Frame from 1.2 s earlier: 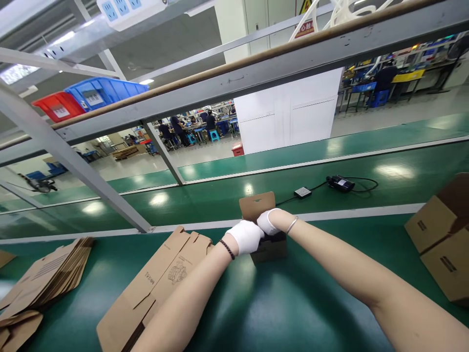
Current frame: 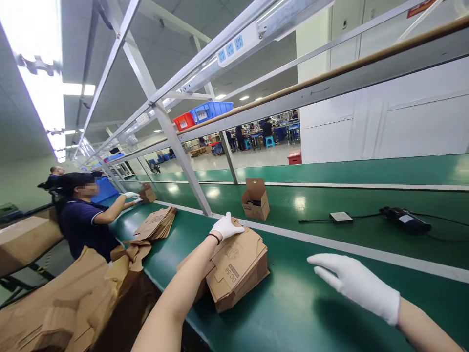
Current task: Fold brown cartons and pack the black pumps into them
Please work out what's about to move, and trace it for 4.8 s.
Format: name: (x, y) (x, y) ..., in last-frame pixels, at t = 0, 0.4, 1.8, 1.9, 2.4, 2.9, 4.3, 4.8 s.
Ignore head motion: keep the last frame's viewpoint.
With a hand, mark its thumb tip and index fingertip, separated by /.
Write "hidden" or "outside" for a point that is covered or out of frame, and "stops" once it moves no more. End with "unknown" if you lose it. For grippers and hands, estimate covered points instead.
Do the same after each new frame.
brown carton: (236, 264) (298, 244) (327, 259) (325, 259) (332, 261) (306, 233) (304, 245) (304, 245)
left hand: (243, 230)/(231, 217) (291, 199)/(274, 189) (308, 249)/(307, 244) (304, 250)/(308, 239) (338, 295)/(321, 248) (277, 228)/(268, 215) (315, 277)/(306, 253) unknown
right hand: (317, 267)/(308, 264) (340, 233)/(340, 210) (360, 262)/(345, 248) (358, 264)/(343, 246) (367, 262)/(349, 244) (366, 236)/(357, 226) outside outside

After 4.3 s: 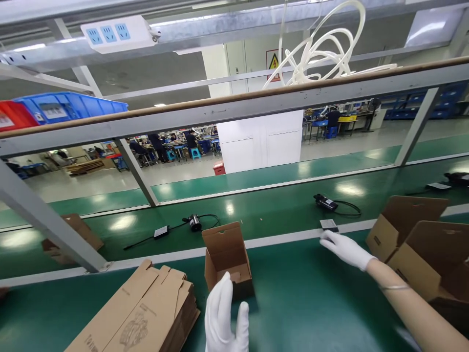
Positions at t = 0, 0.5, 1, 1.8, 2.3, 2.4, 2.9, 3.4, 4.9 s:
brown carton: (228, 264) (228, 264) (228, 264) (228, 264) (228, 264) (228, 264) (228, 264) (257, 261) (262, 262)
black pump with cable: (326, 203) (312, 204) (305, 215) outside (243, 343) (244, 333) (243, 259) (256, 273) (273, 294)
right hand: (320, 241)/(320, 244) (310, 208)/(313, 206) (304, 217)/(300, 219) outside outside/(240, 304) (268, 336)/(245, 289) (254, 261)/(239, 240) (259, 275)/(253, 270) (284, 305)/(265, 290)

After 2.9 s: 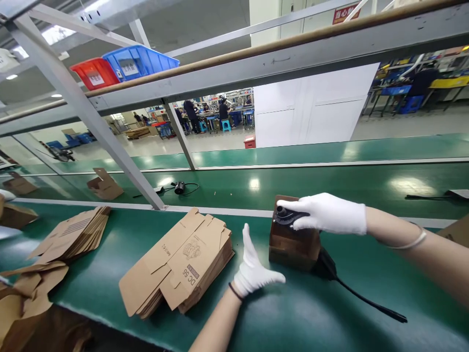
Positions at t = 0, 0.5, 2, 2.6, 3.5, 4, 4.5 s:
brown carton: (293, 240) (294, 224) (298, 227) (298, 225) (294, 222) (286, 216) (279, 210)
black pump with cable: (289, 216) (299, 231) (315, 249) (312, 264) hidden hidden hidden
left hand: (287, 278)/(248, 229) (295, 257)/(274, 210) (295, 262)/(296, 247) (297, 255)/(293, 245) (285, 233)/(284, 238) unknown
right hand: (294, 223)/(278, 204) (294, 236)/(287, 231) (323, 262)/(306, 246) (303, 261)/(296, 259) (290, 229)/(289, 230) unknown

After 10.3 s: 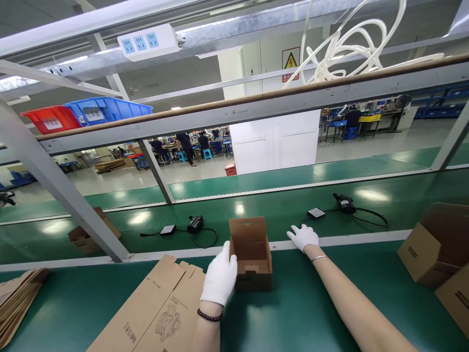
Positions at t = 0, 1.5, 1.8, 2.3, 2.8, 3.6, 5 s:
black pump with cable: (344, 203) hidden (325, 229) (313, 256) (271, 312) (279, 313) hidden
left hand: (232, 255)/(226, 241) (341, 286)/(318, 245) (342, 334)/(332, 307) (352, 315)/(295, 261) (288, 349)/(284, 301) (305, 335)/(273, 285) unknown

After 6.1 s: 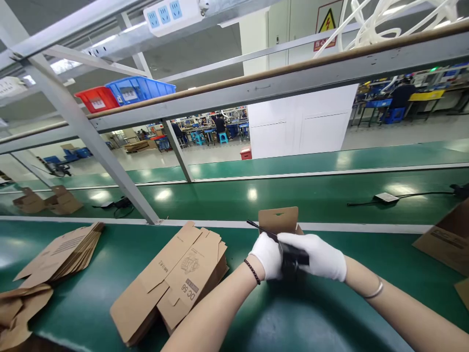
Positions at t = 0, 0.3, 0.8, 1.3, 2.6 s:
brown carton: (281, 238) (285, 247) (285, 250) (287, 246) (260, 211)
black pump with cable: (289, 256) (290, 257) (281, 251) (281, 251) (262, 217)
left hand: (285, 269)/(292, 256) (282, 272)/(291, 254) (267, 233)/(265, 219) (271, 257)/(272, 259) (258, 226)/(254, 222)
right hand: (287, 256)/(275, 246) (277, 241)/(282, 243) (282, 244)/(287, 242) (288, 255)/(285, 250) (288, 220)/(277, 212)

